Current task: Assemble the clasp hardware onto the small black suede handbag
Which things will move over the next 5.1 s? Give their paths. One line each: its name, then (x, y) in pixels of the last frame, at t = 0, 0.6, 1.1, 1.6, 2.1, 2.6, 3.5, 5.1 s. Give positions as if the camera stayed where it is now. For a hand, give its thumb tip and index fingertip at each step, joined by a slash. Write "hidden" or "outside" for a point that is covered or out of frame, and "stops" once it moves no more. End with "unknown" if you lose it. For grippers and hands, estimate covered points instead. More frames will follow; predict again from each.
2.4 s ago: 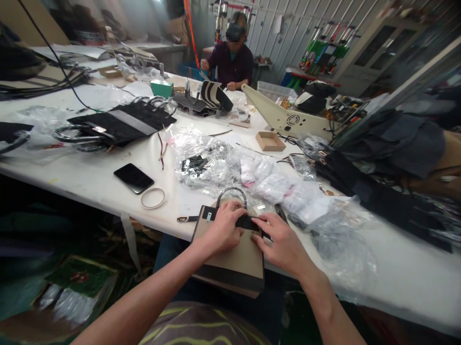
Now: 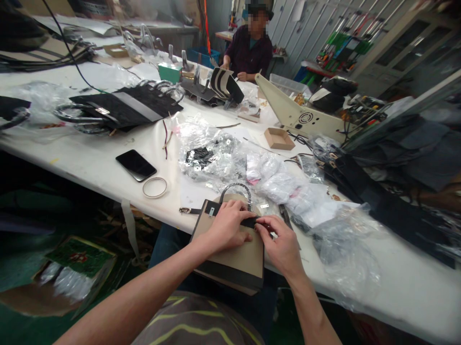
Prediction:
long dark metal tool: (286, 216) (286, 216) (286, 216) (286, 216) (286, 216) (286, 216) (287, 218) (262, 216)
left hand: (252, 238)/(258, 217) (252, 237)/(257, 216) (252, 237)/(256, 216) (253, 235)/(256, 218) (254, 234)/(255, 218) (253, 236)/(253, 218) (250, 233)/(256, 219) (252, 222)/(254, 218)
right hand: (260, 224)/(256, 224) (259, 230)/(253, 221) (260, 230)/(254, 222) (260, 231)/(256, 222) (259, 230)/(256, 221) (259, 232)/(256, 225) (282, 214)/(286, 209) (279, 197)/(271, 219)

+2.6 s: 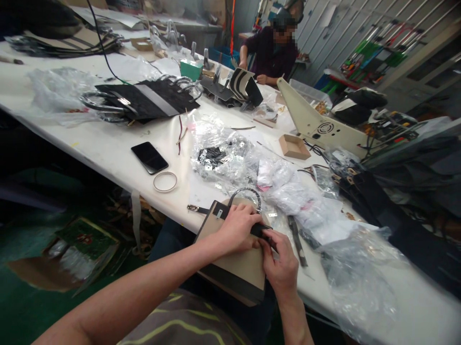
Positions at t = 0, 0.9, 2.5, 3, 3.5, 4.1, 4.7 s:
long dark metal tool: (297, 241) (300, 230) (290, 232) (287, 232) (293, 229) (275, 222) (285, 225)
left hand: (259, 244)/(262, 226) (257, 241)/(264, 227) (259, 229)/(262, 226) stops
right hand: (266, 241)/(264, 233) (292, 226)/(297, 221) (296, 209)/(284, 231) (290, 209)/(281, 231) (302, 204)/(293, 230) (286, 186)/(289, 211) (285, 199)/(282, 225)

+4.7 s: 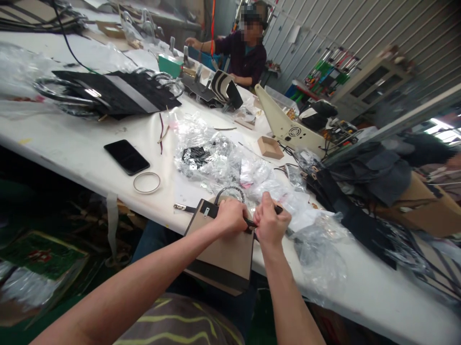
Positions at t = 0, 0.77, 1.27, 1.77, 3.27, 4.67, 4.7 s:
tan and black handbag panel with handle: (221, 245) (223, 244) (221, 247) (222, 251) (209, 241) stops
long dark metal tool: (268, 217) (265, 206) (277, 229) (275, 232) (220, 200) stops
left hand: (243, 226)/(247, 222) (242, 226)/(247, 221) (244, 225)/(247, 222) (242, 217)/(250, 216) (203, 210)/(204, 200) (200, 213)/(199, 209) (200, 213)/(199, 209)
right hand: (268, 194)/(266, 217) (261, 180)/(268, 201) (279, 206)/(270, 229) (276, 208)/(268, 230) (220, 177)/(216, 203) (225, 174)/(223, 202) (224, 174)/(222, 201)

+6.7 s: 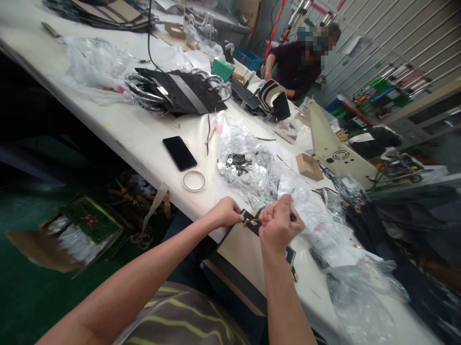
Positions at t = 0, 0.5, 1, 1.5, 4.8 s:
tan and black handbag panel with handle: (246, 258) (256, 264) (265, 264) (268, 266) (277, 264)
long dark metal tool: (274, 219) (310, 242) (309, 260) (314, 272) (314, 272)
long beige tape strip: (154, 205) (154, 205) (154, 205) (154, 205) (192, 219)
left hand: (242, 222)/(242, 224) (242, 221)/(241, 223) (248, 222)/(244, 222) (252, 223)/(246, 225) (207, 221)/(196, 233)
right hand: (289, 196)/(275, 220) (324, 208)/(324, 231) (321, 250)/(317, 246) (300, 255)/(294, 252) unknown

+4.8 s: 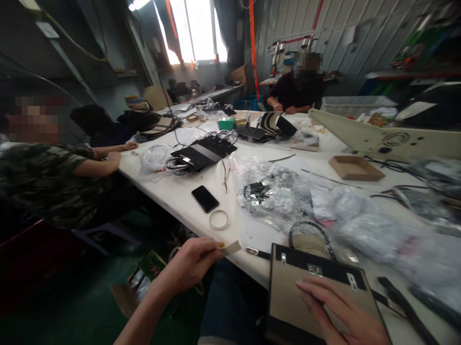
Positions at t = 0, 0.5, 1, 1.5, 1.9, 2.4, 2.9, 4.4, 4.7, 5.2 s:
tan and black handbag panel with handle: (321, 307) (321, 307) (321, 307) (321, 307) (321, 307) (321, 307) (324, 305) (311, 299) stops
long beige tape strip: (220, 252) (289, 282) (278, 272) (239, 255) (238, 256) (240, 258) (262, 277) (237, 297) (233, 301) (234, 297)
left hand: (220, 249)/(215, 261) (294, 290)/(296, 305) (307, 268)/(290, 282) (300, 255)/(289, 261) (299, 254)/(289, 257) (298, 263)/(289, 274) (296, 244)/(279, 263) (295, 280)/(304, 311) (289, 265)/(301, 294) (286, 268)/(299, 290)

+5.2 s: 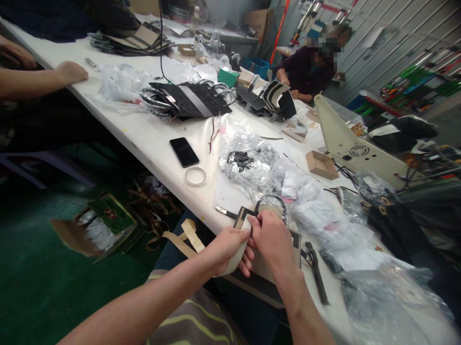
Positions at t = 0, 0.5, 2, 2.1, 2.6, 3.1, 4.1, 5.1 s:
long beige tape strip: (194, 245) (194, 244) (195, 256) (198, 258) (213, 263) (209, 265) (210, 264) (208, 261)
left hand: (249, 229)/(255, 246) (248, 231)/(257, 248) (259, 262)/(255, 282) (271, 277)/(268, 290) (308, 308)/(296, 330) (296, 260)/(306, 280) (297, 261)/(309, 278) (306, 274)/(308, 286)
right hand: (253, 217)/(256, 222) (257, 220)/(256, 207) (264, 257)/(259, 246) (270, 263)/(267, 260) (304, 285)/(297, 281) (302, 241)/(294, 242) (303, 242)/(300, 234) (296, 243)/(294, 254)

